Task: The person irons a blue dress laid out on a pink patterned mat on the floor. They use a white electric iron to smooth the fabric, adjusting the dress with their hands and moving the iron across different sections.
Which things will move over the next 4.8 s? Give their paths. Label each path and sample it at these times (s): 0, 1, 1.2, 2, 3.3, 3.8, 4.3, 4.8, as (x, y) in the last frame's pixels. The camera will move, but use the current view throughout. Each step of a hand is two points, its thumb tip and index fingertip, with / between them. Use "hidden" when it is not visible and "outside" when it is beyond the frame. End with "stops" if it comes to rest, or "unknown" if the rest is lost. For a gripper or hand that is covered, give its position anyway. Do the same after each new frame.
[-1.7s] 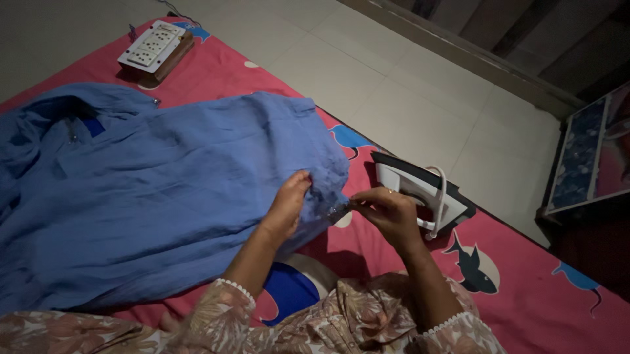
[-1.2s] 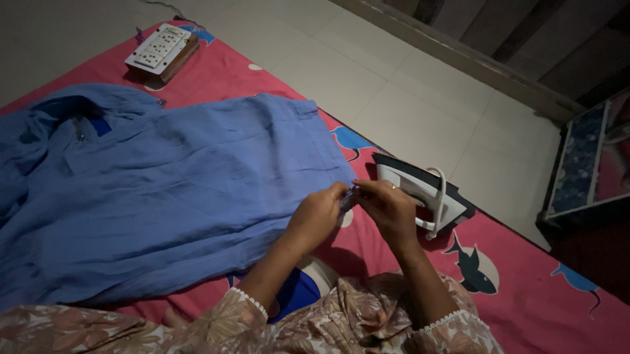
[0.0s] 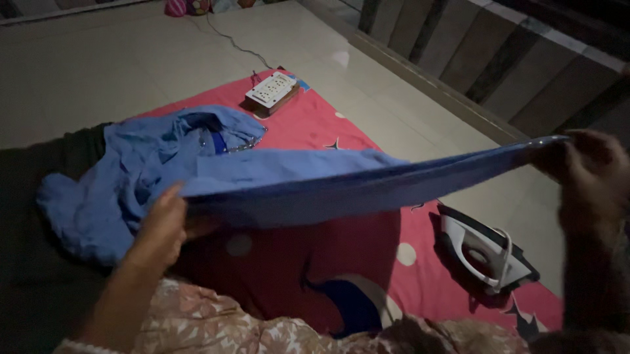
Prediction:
blue dress: (226, 182) (250, 116) (266, 156) (260, 193) stops
white electric iron: (482, 253) (482, 253) (482, 253) (492, 243) (368, 170) (345, 236) (341, 166) (318, 246)
left hand: (187, 199)/(196, 184) (148, 109)/(173, 96) (178, 193)/(190, 190) (292, 254)/(293, 242) (313, 227)/(297, 202) (298, 224)/(284, 206) (294, 225)/(287, 209) (267, 213)/(257, 201)
right hand: (560, 148)/(568, 139) (489, 94)/(489, 85) (456, 185)/(448, 180) (474, 254)/(477, 252) (353, 155)/(373, 158) (328, 226)/(349, 224) (323, 151)/(345, 154) (297, 241)/(320, 234)

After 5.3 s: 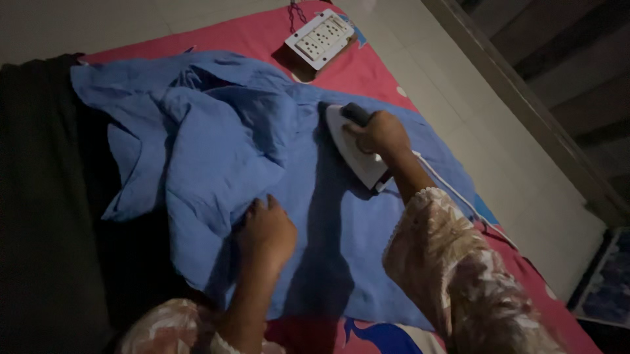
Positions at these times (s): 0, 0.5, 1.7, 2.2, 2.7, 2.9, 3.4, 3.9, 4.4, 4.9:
white electric iron: (358, 146) (343, 294) (357, 311) (292, 295) (378, 322) (461, 317) (327, 295) (412, 326) (414, 172) (430, 278)
left hand: (281, 214)/(267, 196) (279, 208)/(258, 186) (254, 212)/(247, 205) (250, 194)/(247, 180) (290, 218)/(292, 204) (307, 213)/(308, 197) (305, 201)/(305, 189) (349, 254)/(346, 252) (380, 313)/(375, 315) (378, 329)/(384, 325)
right hand: (343, 131)/(370, 136) (324, 301)/(353, 284) (351, 328)/(366, 295) (269, 310)/(300, 294) (370, 338)/(389, 313) (450, 329)/(464, 305) (307, 311)/(334, 289) (399, 333)/(422, 316) (401, 158)/(425, 159) (421, 276)/(438, 265)

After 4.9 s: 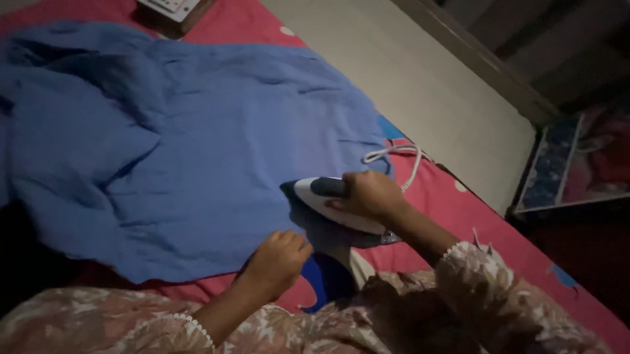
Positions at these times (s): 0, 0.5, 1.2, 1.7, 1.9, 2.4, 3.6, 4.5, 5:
white electric iron: (340, 203) (372, 142) (379, 179) (370, 103) (366, 124) (385, 216) (380, 217) (347, 217) (351, 97)
left hand: (297, 262)/(302, 256) (375, 237)/(376, 235) (379, 260)/(383, 251) (381, 262)/(386, 244) (375, 257)/(375, 249) (334, 224)/(329, 215) (247, 172)/(245, 142) (281, 182)/(277, 154) (285, 179)/(281, 150)
right hand: (329, 203)/(347, 189) (360, 129)/(379, 124) (365, 170)/(385, 160) (358, 83)/(381, 84) (353, 111)/(376, 110) (375, 213)/(396, 204) (375, 224)/(390, 203) (337, 215)/(359, 205) (336, 75)/(361, 87)

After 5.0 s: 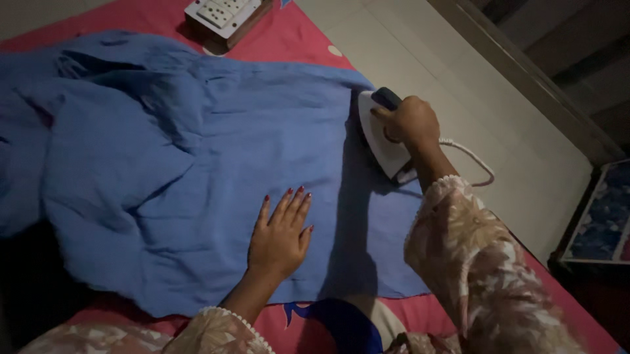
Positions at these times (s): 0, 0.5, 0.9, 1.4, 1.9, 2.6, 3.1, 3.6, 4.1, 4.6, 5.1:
white electric iron: (388, 135) (371, 244) (360, 222) (337, 108) (318, 243) (305, 105) (281, 168) (267, 174) (264, 89) (270, 228) (323, 211)
left hand: (310, 227)/(307, 194) (306, 233)/(295, 197) (283, 220)/(266, 188) (279, 214)/(265, 181) (251, 210)/(243, 179) (255, 206)/(250, 176) (236, 193)/(232, 171) (218, 193)/(217, 180) (228, 196)/(227, 181) (212, 190)/(206, 165) (270, 198)/(258, 165)
right hand: (373, 112)/(400, 124) (357, 234)/(384, 233) (344, 209)/(374, 208) (319, 86)/(350, 91) (302, 240)/(332, 228) (284, 84)/(317, 89) (263, 153)/(292, 161) (242, 152)/(279, 156) (241, 67)/(275, 68) (244, 225)/(275, 210) (306, 197)/(338, 194)

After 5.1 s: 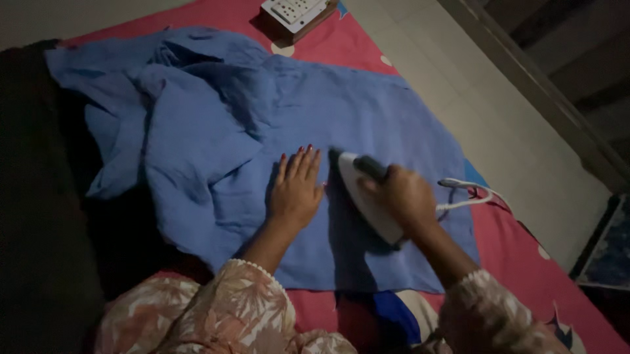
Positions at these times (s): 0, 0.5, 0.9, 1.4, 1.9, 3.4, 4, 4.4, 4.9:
white electric iron: (374, 197) (383, 108) (372, 194) (445, 231) (459, 162) (420, 245) (429, 252) (429, 252) (422, 259)
left hand: (323, 182)/(317, 151) (328, 186)/(321, 154) (328, 182)/(321, 152) (355, 222)/(354, 187) (352, 216)/(351, 181) (344, 213)/(347, 186) (344, 217)/(348, 188) (347, 216)/(351, 187) (348, 222)/(352, 194)
right hand: (362, 182)/(387, 184) (372, 86)/(397, 96) (363, 182)/(383, 188) (433, 215)/(460, 223) (450, 137)/(473, 153) (412, 235)/(429, 227) (521, 207)/(521, 202) (511, 119)/(506, 108) (421, 255)/(430, 224)

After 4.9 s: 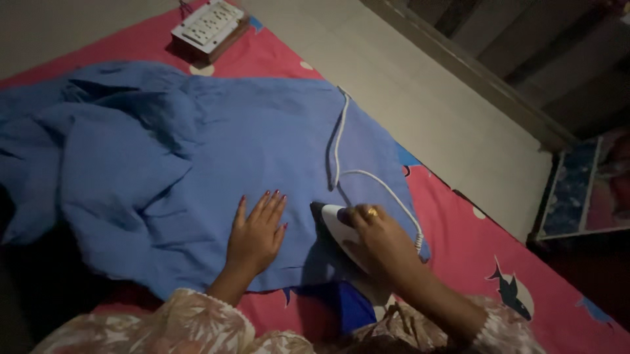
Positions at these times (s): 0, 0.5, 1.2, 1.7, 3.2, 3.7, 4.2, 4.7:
white electric iron: (356, 248) (343, 167) (317, 171) (300, 144) (277, 94) (271, 132) (280, 180) (250, 111)
left hand: (283, 226)/(283, 197) (262, 192)/(247, 165) (253, 183)/(242, 158) (254, 188)/(238, 162) (258, 192)/(243, 168) (243, 187)/(236, 160) (231, 192)/(224, 172) (242, 180)/(232, 182)
right hand: (346, 244)/(350, 214) (328, 146)/(345, 139) (301, 158)/(318, 139) (282, 122)/(303, 114) (261, 92)/(262, 66) (250, 126)/(255, 92) (259, 169)/(274, 147) (228, 85)/(242, 71)

